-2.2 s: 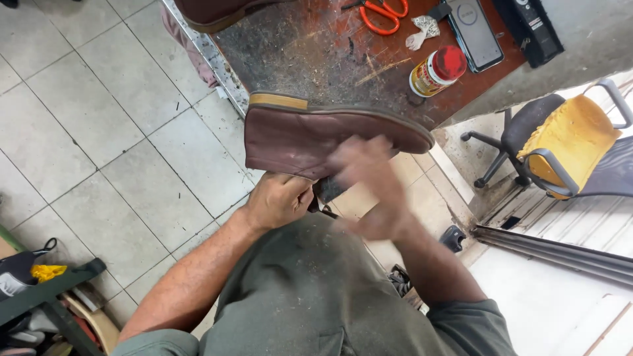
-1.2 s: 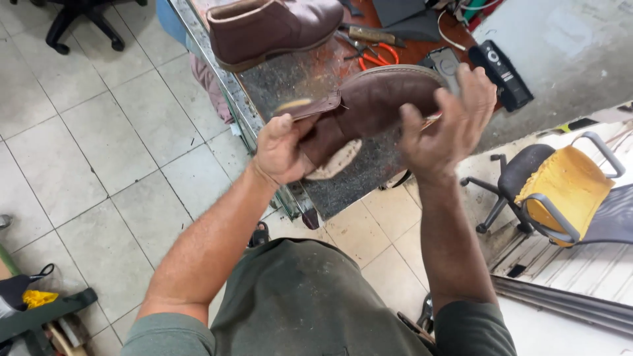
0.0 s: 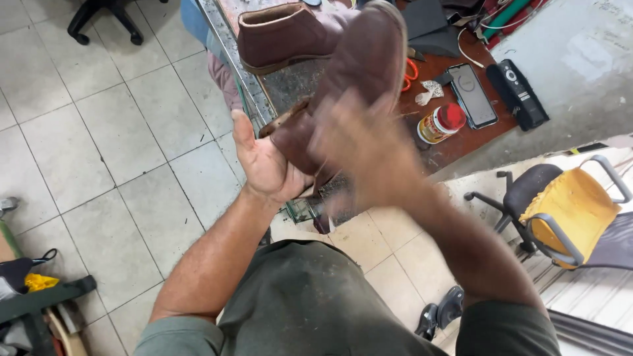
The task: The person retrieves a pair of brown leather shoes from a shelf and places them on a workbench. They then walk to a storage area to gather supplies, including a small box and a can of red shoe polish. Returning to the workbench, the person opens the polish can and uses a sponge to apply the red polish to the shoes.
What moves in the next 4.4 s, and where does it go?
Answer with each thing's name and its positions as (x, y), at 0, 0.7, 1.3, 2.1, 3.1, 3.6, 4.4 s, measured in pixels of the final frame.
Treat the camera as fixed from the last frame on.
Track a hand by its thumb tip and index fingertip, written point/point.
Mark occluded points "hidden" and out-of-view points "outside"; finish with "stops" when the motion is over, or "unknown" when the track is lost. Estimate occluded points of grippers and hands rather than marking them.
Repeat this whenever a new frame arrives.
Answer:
brown leather ankle boot: (346, 84) (346, 85) (327, 89) stops
shoe polish jar with yellow label: (437, 125) (437, 125) (441, 127) (368, 189) (382, 176) (392, 144) (389, 143)
red jar lid: (452, 116) (452, 116) (456, 117) (386, 184) (404, 171) (404, 139) (397, 133)
left hand: (241, 116)/(330, 108) (359, 54)/(377, 68) (373, 141)/(362, 92) (373, 207)/(376, 182) (385, 203)/(389, 164) (395, 165)/(393, 123) (390, 172)/(379, 119)
right hand: (326, 228)/(311, 155) (360, 228)/(364, 213) (434, 130)/(471, 105) (361, 188)/(380, 177) (382, 186)/(395, 152) (388, 152)/(405, 132) (398, 158)/(422, 144)

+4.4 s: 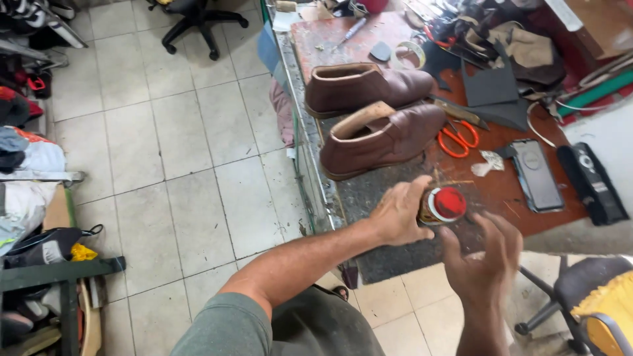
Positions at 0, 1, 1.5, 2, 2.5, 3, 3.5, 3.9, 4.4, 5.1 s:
shoe polish jar with yellow label: (437, 207) (450, 214) (450, 214) (450, 214) (450, 214) (450, 214) (450, 214) (437, 196) (402, 257) (417, 300)
red jar lid: (449, 203) (498, 239) (498, 239) (498, 239) (498, 239) (498, 239) (498, 239) (458, 191) (449, 269) (486, 340)
yellow and black sponge: hidden hidden outside outside outside outside (478, 201) (501, 217) stops
left hand: (432, 236)/(431, 179) (380, 267)/(398, 251) unknown
right hand: (445, 227)/(475, 220) outside outside outside outside outside (480, 205)/(495, 190) (418, 197)/(448, 180) (408, 280)/(423, 239) (458, 334)/(435, 311)

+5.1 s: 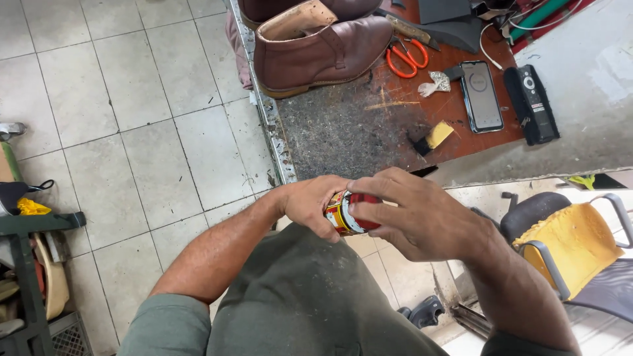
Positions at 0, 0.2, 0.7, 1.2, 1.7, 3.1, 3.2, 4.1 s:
shoe polish jar with yellow label: (344, 213) (339, 212) (333, 179) (347, 141) (366, 132) (375, 132) stops
red jar lid: (367, 211) (362, 209) (388, 161) (370, 164) (377, 163) (379, 161) (379, 161) (386, 160)
left hand: (339, 241)/(366, 212) (334, 241)/(355, 220) (323, 204)/(350, 169) (334, 152)/(361, 118) (358, 125)/(380, 114) (386, 132)/(396, 121) (387, 132)/(397, 121) (363, 140)/(394, 109)
right hand: (368, 230)/(348, 212) (369, 223)/(350, 220) (378, 182)/(403, 150) (357, 179)/(389, 163) (363, 175)/(396, 166) (370, 173)/(399, 167) (370, 173)/(399, 167) (372, 170)/(405, 167)

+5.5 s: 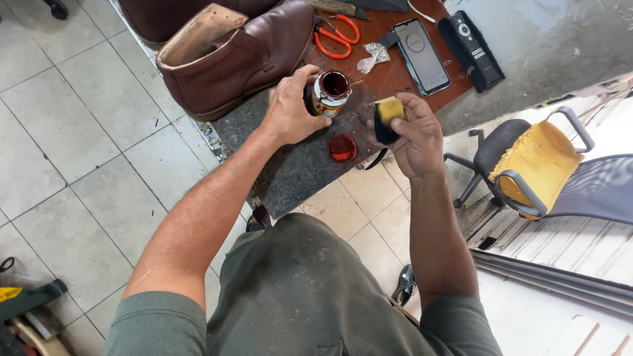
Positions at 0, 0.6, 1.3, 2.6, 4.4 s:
brown leather ankle boot: (239, 61) (239, 61) (239, 61) (239, 61) (175, 321)
shoe polish jar with yellow label: (327, 95) (328, 92) (329, 93) (328, 89) (286, 134)
yellow and black sponge: (389, 118) (381, 100) (370, 90) (341, 108) (157, 192)
left hand: (329, 123)/(317, 70) (332, 118)/(321, 75) (336, 120)/(320, 74) (336, 121)/(319, 78) outside
right hand: (392, 123)/(397, 98) (385, 106)/(386, 101) (367, 89)/(375, 74) (340, 111)/(344, 97) (155, 202)/(155, 176)

